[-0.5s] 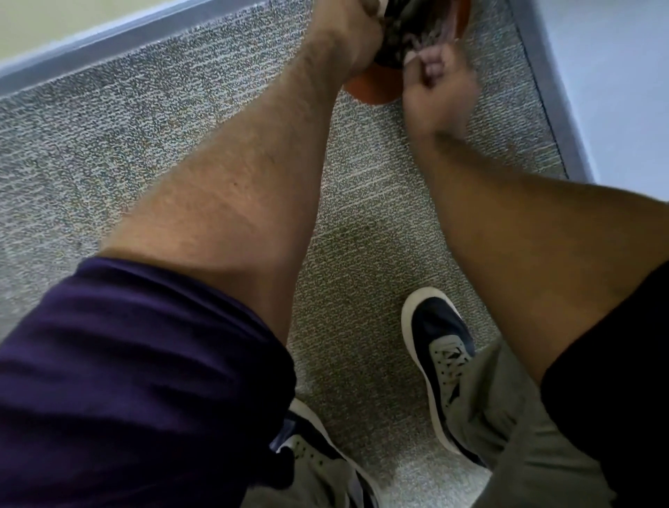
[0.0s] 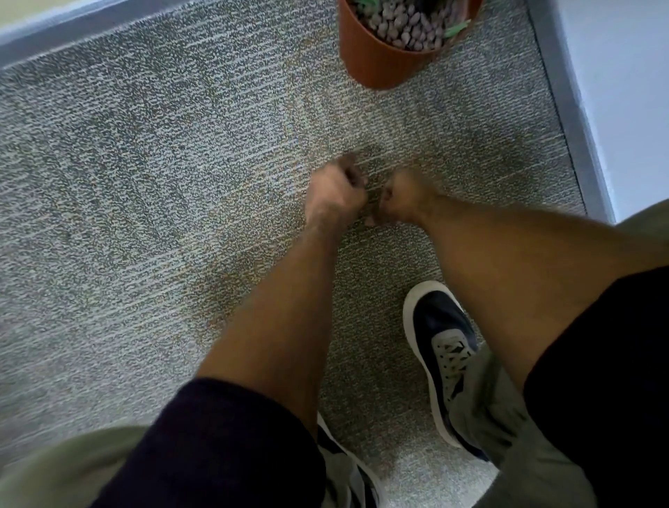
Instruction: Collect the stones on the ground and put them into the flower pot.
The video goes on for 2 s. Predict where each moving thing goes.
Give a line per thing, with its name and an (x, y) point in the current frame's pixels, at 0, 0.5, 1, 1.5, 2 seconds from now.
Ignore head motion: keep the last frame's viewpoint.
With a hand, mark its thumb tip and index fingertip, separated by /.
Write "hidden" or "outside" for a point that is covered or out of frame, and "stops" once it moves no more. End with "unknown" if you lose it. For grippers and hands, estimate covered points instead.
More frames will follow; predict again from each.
small gray-brown stone: (369, 221) (379, 201) (408, 17) hidden hidden
left hand: (358, 184)/(361, 180) (371, 228)/(376, 222) (343, 59)/outside (337, 81)/(361, 20) (294, 137)/(289, 82)
right hand: (369, 225)/(389, 213) (382, 207)/(385, 207) (410, 25)/(408, 28) (396, 25)/(406, 40) (383, 70)/(393, 45)

